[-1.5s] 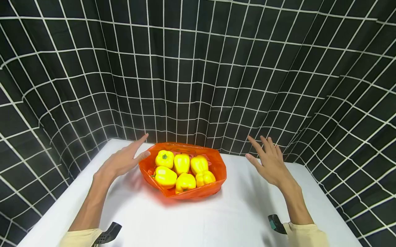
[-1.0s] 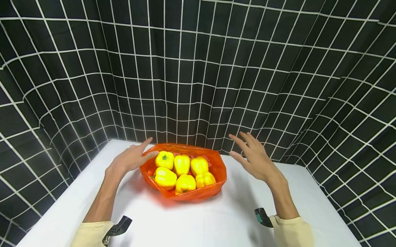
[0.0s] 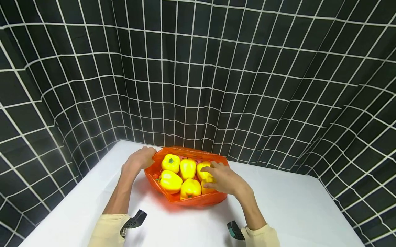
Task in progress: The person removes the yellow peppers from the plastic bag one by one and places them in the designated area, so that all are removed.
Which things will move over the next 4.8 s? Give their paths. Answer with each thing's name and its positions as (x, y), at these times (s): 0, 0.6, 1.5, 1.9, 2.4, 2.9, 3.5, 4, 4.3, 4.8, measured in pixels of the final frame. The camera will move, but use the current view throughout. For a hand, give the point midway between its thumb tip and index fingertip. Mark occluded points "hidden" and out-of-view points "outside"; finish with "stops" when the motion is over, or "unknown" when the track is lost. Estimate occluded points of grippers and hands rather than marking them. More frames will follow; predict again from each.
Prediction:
yellow bell pepper: (207, 187) (208, 186) (211, 162) (233, 153) (257, 149) (262, 149) (262, 150) (263, 160) (260, 167) (257, 174)
right hand: (205, 180) (211, 186) (218, 162) (245, 152) (265, 146) (267, 150) (268, 151) (270, 162) (267, 170) (266, 177)

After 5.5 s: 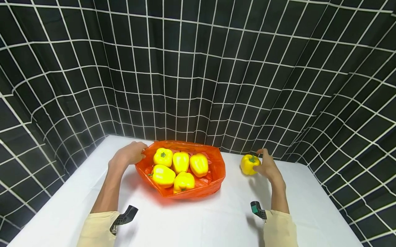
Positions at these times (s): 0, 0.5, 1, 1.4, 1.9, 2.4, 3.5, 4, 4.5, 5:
yellow bell pepper: (199, 165) (199, 165) (199, 165) (199, 165) (199, 165) (198, 164) (198, 164) (198, 159) (205, 153) (230, 148)
right hand: (260, 161) (254, 151) (245, 147) (232, 146) (208, 154) (197, 166) (198, 167) (199, 159) (207, 150) (234, 143)

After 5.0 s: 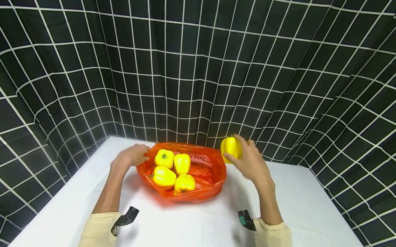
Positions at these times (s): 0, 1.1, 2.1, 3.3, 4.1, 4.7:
yellow bell pepper: (231, 150) (270, 174) stops
right hand: (235, 145) (277, 168) (278, 165) (241, 152) (196, 172) (189, 183)

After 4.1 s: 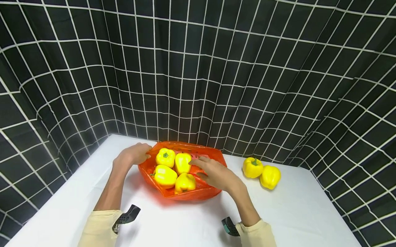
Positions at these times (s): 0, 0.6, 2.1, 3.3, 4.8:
yellow bell pepper: (185, 183) (185, 185) (225, 149) (236, 166) (230, 165)
right hand: (198, 171) (190, 182) (229, 150) (241, 165) (232, 164)

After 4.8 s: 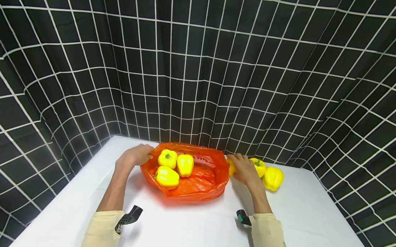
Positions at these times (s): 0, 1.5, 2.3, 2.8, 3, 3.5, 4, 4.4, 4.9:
yellow bell pepper: (168, 177) (168, 177) (176, 181) (183, 176) (191, 170) (219, 158) (251, 171) (251, 180) (250, 182)
right hand: (234, 165) (204, 158) (177, 185) (186, 176) (194, 171) (222, 154) (251, 168) (253, 178) (251, 177)

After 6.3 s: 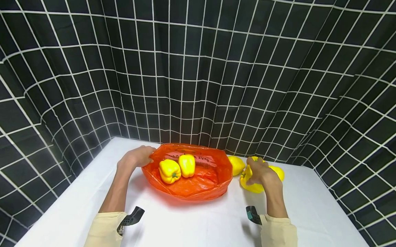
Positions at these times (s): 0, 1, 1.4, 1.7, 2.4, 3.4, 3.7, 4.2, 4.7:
yellow bell pepper: (187, 165) (187, 165) (190, 166) (189, 166) (191, 171) (225, 171) (257, 174) (277, 190) (275, 190)
right hand: (251, 175) (195, 172) (194, 172) (195, 177) (195, 173) (228, 170) (259, 172) (285, 188) (280, 190)

